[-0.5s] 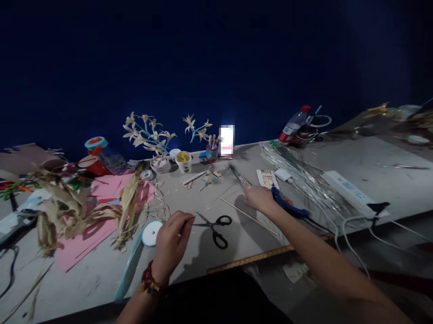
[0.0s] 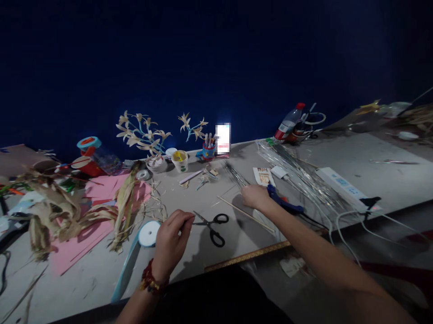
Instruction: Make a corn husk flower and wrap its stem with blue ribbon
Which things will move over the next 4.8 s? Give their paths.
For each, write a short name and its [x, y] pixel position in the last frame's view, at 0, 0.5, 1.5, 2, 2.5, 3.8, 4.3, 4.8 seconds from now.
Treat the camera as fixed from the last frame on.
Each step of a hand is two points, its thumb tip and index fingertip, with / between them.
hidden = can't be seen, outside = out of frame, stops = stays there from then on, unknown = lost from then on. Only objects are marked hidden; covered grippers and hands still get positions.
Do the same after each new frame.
thin metal stem wire: [199, 224] [198, 225] [193, 226] [193, 226] [196, 225] [186, 225] [185, 228] [183, 230]
left hand: [191, 219]/[195, 219] [190, 221]/[195, 220] [183, 229]/[188, 228] [181, 231]/[186, 231] [186, 230]/[191, 230] [173, 219]/[179, 219] [167, 219]/[174, 220] [161, 217]/[174, 217]

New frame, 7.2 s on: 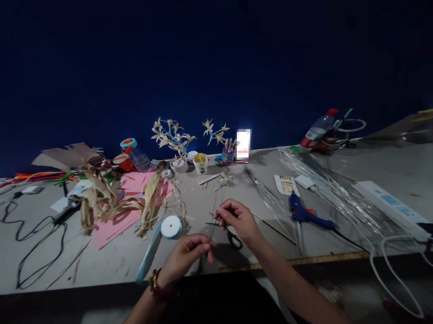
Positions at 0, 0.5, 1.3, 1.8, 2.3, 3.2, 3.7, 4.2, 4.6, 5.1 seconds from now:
black-handled scissors: [226, 228] [226, 228] [226, 228] [226, 228] [226, 228] [225, 224] [231, 228] [239, 223] [227, 232] [225, 228]
thin metal stem wire: [214, 225] [212, 216] [215, 220] [215, 224] [215, 213] [212, 212] [212, 206] [210, 204] [214, 209] [219, 211]
left hand: [212, 243]/[215, 250] [211, 236]/[216, 241] [211, 238]/[213, 247] [212, 232]/[216, 232] [209, 222]/[213, 228] [208, 217]/[209, 226] [207, 213]/[208, 220] [204, 211]/[206, 218] [211, 213]/[212, 220] [217, 213]/[216, 223]
right hand: [219, 209]/[220, 214] [213, 216]/[215, 221] [216, 214]/[218, 215] [215, 216]/[221, 217] [213, 213]/[219, 216] [227, 219]/[228, 220] [241, 235]/[238, 231] [245, 233]/[247, 231] [223, 238]/[232, 241] [217, 236]/[230, 236]

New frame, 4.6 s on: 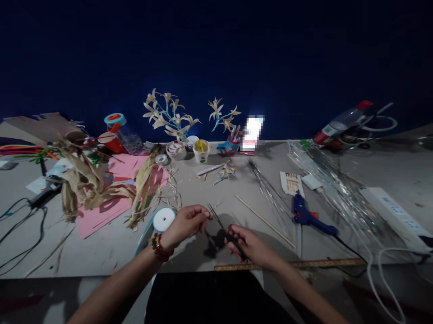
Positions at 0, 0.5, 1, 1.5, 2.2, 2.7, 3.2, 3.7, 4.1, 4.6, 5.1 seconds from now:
black-handled scissors: [226, 232] [225, 228] [223, 224] [222, 224] [221, 219] [222, 221] [222, 222] [223, 214] [223, 214] [223, 211] [222, 210]
left hand: [211, 213]/[211, 219] [218, 214]/[215, 223] [217, 212]/[213, 218] [214, 212]/[212, 219] [213, 208]/[211, 212] [214, 209]/[211, 214] [214, 212]/[211, 216] [214, 206]/[214, 210] [214, 207]/[212, 211] [215, 204]/[214, 208] [215, 207]/[211, 210]
right hand: [222, 242]/[231, 243] [215, 237]/[229, 237] [213, 230]/[229, 233] [209, 230]/[225, 233] [211, 222]/[224, 229] [210, 224]/[225, 230] [209, 225]/[223, 230] [214, 218]/[226, 226] [213, 217]/[225, 228] [217, 216]/[226, 225] [211, 212]/[226, 226]

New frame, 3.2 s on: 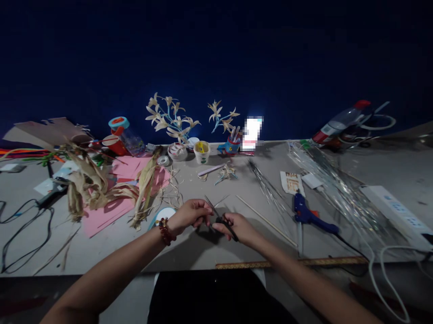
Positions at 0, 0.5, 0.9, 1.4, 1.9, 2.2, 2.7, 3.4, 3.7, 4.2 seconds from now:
black-handled scissors: [223, 221] [223, 213] [224, 213] [223, 211] [223, 210] [222, 210] [222, 210] [223, 212] stops
right hand: [210, 224]/[224, 229] [215, 218]/[227, 225] [214, 216]/[226, 227] [217, 215]/[226, 224] [212, 212]/[227, 225] [215, 214]/[226, 224] [212, 213]/[226, 224] [214, 216]/[225, 226] [213, 216]/[225, 226] [219, 218]/[225, 226]

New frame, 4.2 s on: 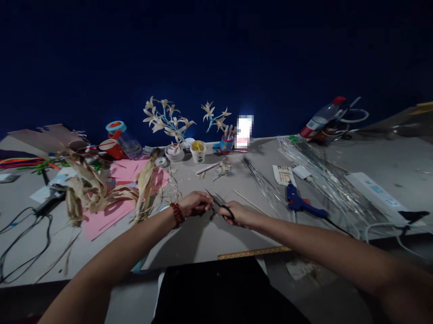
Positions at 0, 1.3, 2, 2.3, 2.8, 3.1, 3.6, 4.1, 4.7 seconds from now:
thin metal stem wire: [214, 201] [215, 202] [216, 202] [216, 203] [215, 203] [217, 206] [216, 168] [218, 168] [211, 172]
left hand: [214, 202]/[213, 204] [216, 204]/[213, 206] [215, 205]/[213, 205] [216, 206]/[214, 207] [215, 204]/[214, 206] [216, 203]/[216, 205] [205, 170]/[209, 174] [214, 160]/[214, 160] [206, 173]/[206, 174]
right hand: [218, 212]/[225, 218] [216, 214]/[226, 221] [218, 214]/[226, 219] [214, 213]/[226, 222] [213, 213]/[225, 220] [218, 211]/[231, 216] [229, 212]/[234, 198] [234, 217]/[234, 203] [237, 220]/[236, 213]

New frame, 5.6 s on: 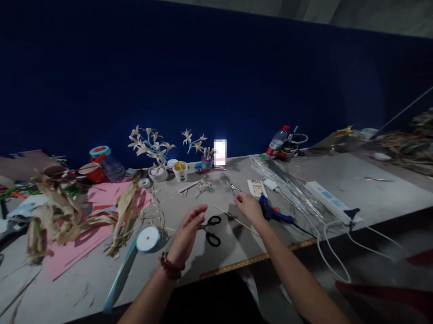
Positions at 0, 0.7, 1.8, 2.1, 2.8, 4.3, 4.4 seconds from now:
thin metal stem wire: [234, 193] [229, 184] hidden hidden hidden hidden hidden
spool of light blue ribbon: [148, 238] [148, 238] [146, 234] [148, 233] [156, 234] stops
left hand: [203, 211]/[204, 206] [185, 238]/[187, 242] [125, 231]/[127, 234] [150, 234]/[148, 220] [164, 235]/[164, 223] [112, 219]/[115, 224] [115, 219]/[115, 224]
right hand: [236, 199]/[234, 203] [228, 193]/[232, 192] [216, 230]/[212, 224] [212, 231]/[207, 227] [207, 230]/[201, 226] [204, 234]/[199, 233] [203, 234]/[197, 233]

